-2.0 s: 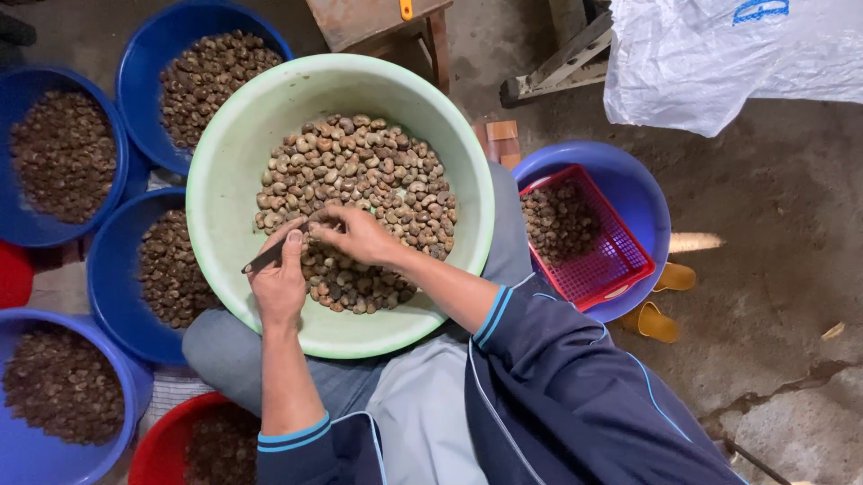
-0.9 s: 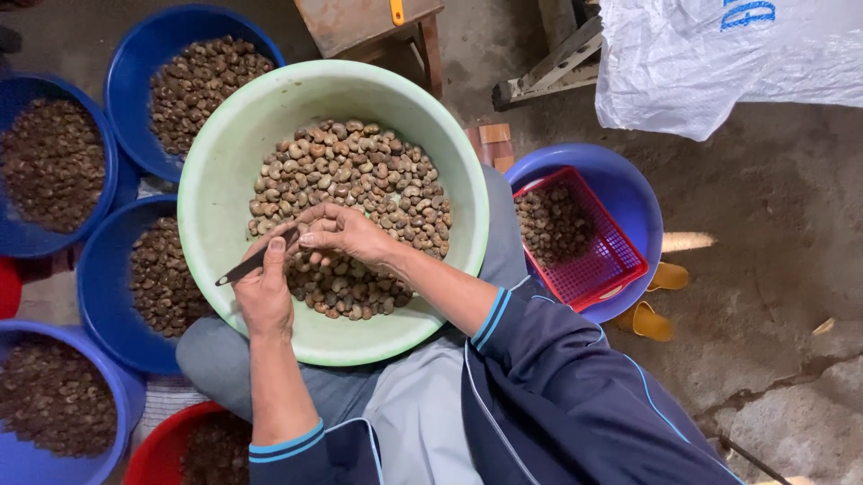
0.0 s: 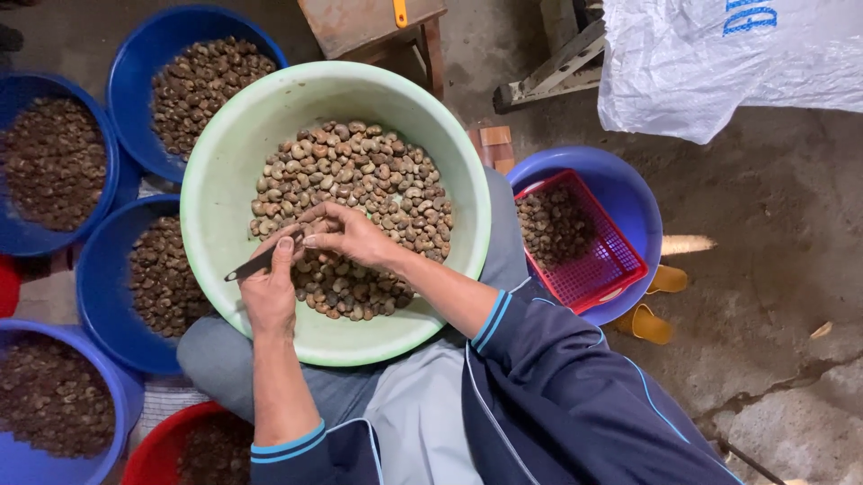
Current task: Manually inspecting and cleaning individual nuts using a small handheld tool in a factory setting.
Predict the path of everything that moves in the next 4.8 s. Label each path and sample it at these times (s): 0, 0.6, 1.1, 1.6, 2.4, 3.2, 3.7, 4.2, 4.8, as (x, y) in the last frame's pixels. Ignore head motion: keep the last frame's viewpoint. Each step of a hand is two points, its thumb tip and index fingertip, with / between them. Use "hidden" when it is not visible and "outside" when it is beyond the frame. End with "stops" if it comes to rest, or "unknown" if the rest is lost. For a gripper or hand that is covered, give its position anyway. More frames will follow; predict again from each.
small dark metal knife: (259, 261) (280, 258) (274, 257) (261, 259) (248, 252) (269, 251) (269, 259) stops
left hand: (287, 240)/(292, 230) (305, 239)/(311, 232) (301, 242)/(308, 234) (288, 238)/(292, 231) (269, 231)/(276, 220) (290, 229)/(297, 222) (291, 235)/(299, 221) (290, 238)/(300, 225) (299, 238)/(306, 229)
right hand: (309, 240)/(306, 219) (313, 248)/(314, 225) (311, 250)/(315, 226) (313, 244)/(316, 219) (547, 171)/(550, 159) (371, 248)/(371, 241) (321, 224)/(313, 214) (325, 231)/(317, 208) (321, 239)/(315, 211)

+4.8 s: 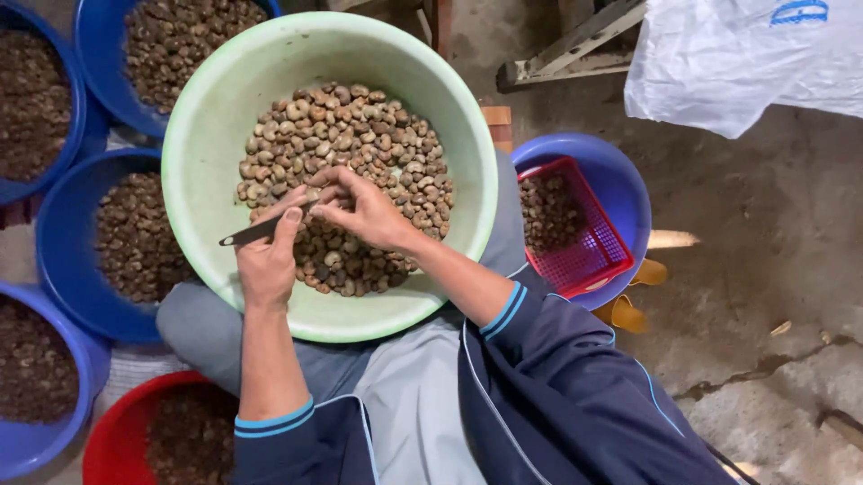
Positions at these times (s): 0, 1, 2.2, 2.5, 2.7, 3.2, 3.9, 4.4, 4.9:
small dark metal knife: (262, 228) (255, 232) (262, 232) (262, 232) (258, 234) (256, 236) (232, 224) (250, 224) (248, 225)
left hand: (296, 208)/(303, 199) (290, 214)/(297, 203) (293, 212)/(297, 199) (294, 210)/(299, 197) (292, 211)/(297, 198) (294, 210)/(296, 198) (261, 198)/(268, 183) (276, 204)/(276, 186) (271, 206)/(273, 187)
right hand: (317, 211)/(312, 180) (316, 207)/(318, 179) (314, 213)/(314, 179) (316, 213)/(311, 183) (318, 204)/(307, 182) (324, 201)/(305, 183) (573, 185)/(587, 170) (526, 429)/(501, 392) outside

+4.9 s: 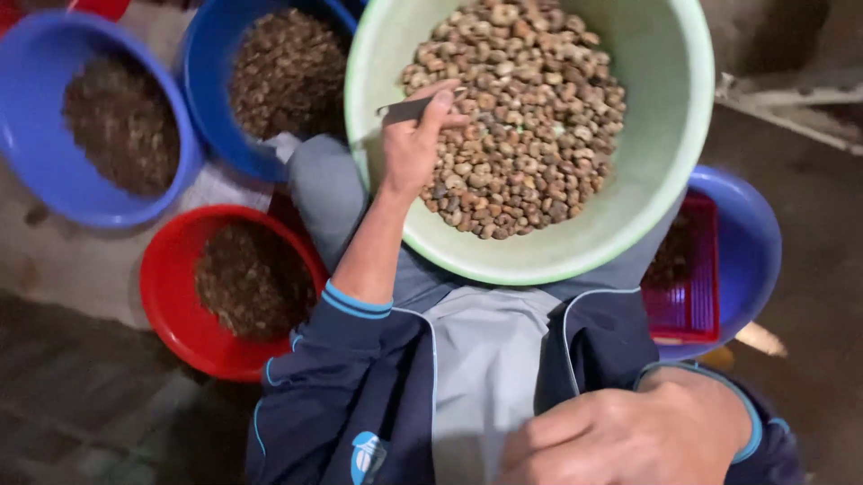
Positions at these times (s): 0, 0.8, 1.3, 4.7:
left hand: (444, 102)/(451, 83) (438, 105)/(445, 93) (457, 114)/(466, 102) (448, 114)/(455, 103)
right hand: outside (451, 132)/(449, 123) (470, 117)/(468, 88) unknown

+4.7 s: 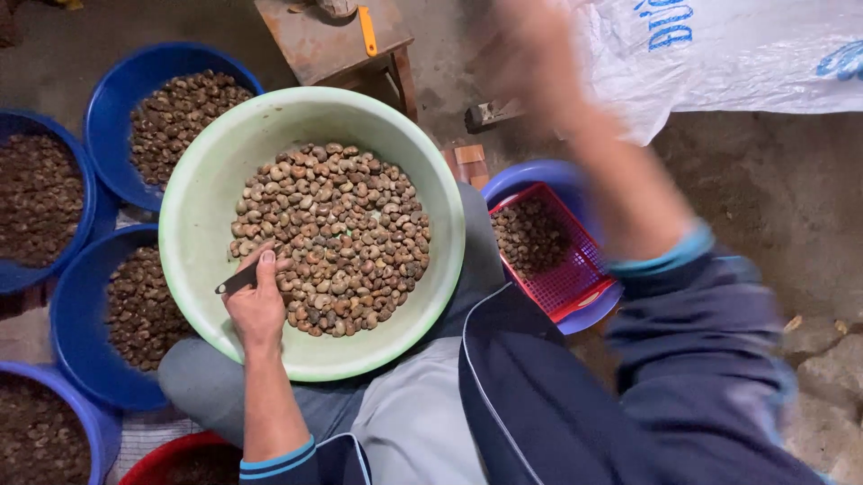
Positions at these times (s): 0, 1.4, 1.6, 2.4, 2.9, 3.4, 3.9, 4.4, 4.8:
small dark metal knife: (244, 276) (235, 275) (233, 276) (237, 272) (240, 271) (244, 270) (245, 271) (253, 268) (260, 267)
cashew nut: hidden hidden (291, 245) (279, 246) (280, 243) (286, 244) (311, 230) hidden hidden

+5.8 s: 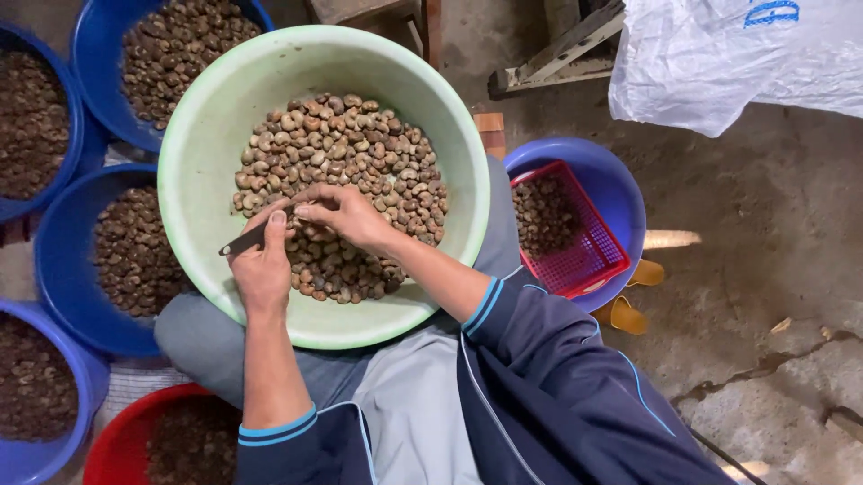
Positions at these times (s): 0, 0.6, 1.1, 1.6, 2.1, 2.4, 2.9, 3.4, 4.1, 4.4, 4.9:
cashew nut: (295, 210) (297, 208) (294, 207) (295, 208) (302, 210) (320, 187) hidden hidden hidden hidden hidden
cashew nut: hidden hidden hidden hidden hidden hidden hidden hidden hidden (338, 249) (307, 201)
right hand: (302, 209)/(300, 200) (303, 207)/(302, 201) (302, 211)/(297, 198) (306, 211)/(300, 195) (306, 219)/(300, 199) (324, 197)/(321, 176) (547, 165)/(555, 161) (514, 159)/(520, 139) (353, 250)/(344, 240) (343, 246)/(347, 241) (314, 201)/(312, 191)

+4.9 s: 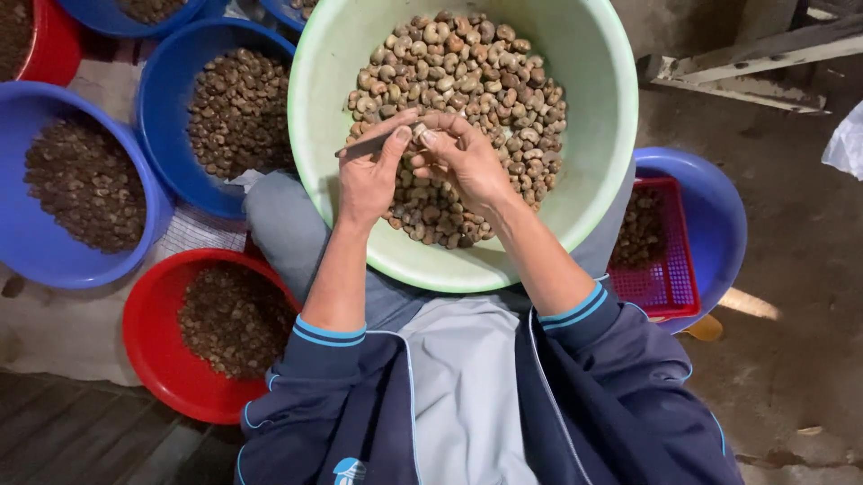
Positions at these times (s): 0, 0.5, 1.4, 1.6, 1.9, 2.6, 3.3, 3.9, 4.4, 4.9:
small dark metal knife: (369, 144) (367, 152) (359, 149) (364, 149) (370, 150) (380, 160) (383, 164) (385, 167) (383, 160) (371, 158)
cashew nut: (419, 132) (419, 129) (422, 139) (425, 140) (428, 141) (432, 145) (433, 152) (435, 153) (433, 149) (425, 145)
left hand: (402, 130)/(413, 116) (407, 133)/(414, 122) (399, 141)/(406, 131) (404, 141)/(411, 131) (409, 144)/(416, 135) (412, 150)/(421, 139) (417, 155)/(427, 149) (423, 158)/(432, 150) (419, 156)/(424, 147) (411, 148)/(417, 138)
right hand: (428, 134)/(426, 123) (427, 138)/(428, 124) (415, 153)/(429, 125) (414, 152)/(429, 125) (416, 155)/(431, 127) (421, 160)/(433, 134) (424, 161)/(437, 141) (426, 160)/(440, 141) (422, 163)/(441, 147) (424, 157)/(432, 145)

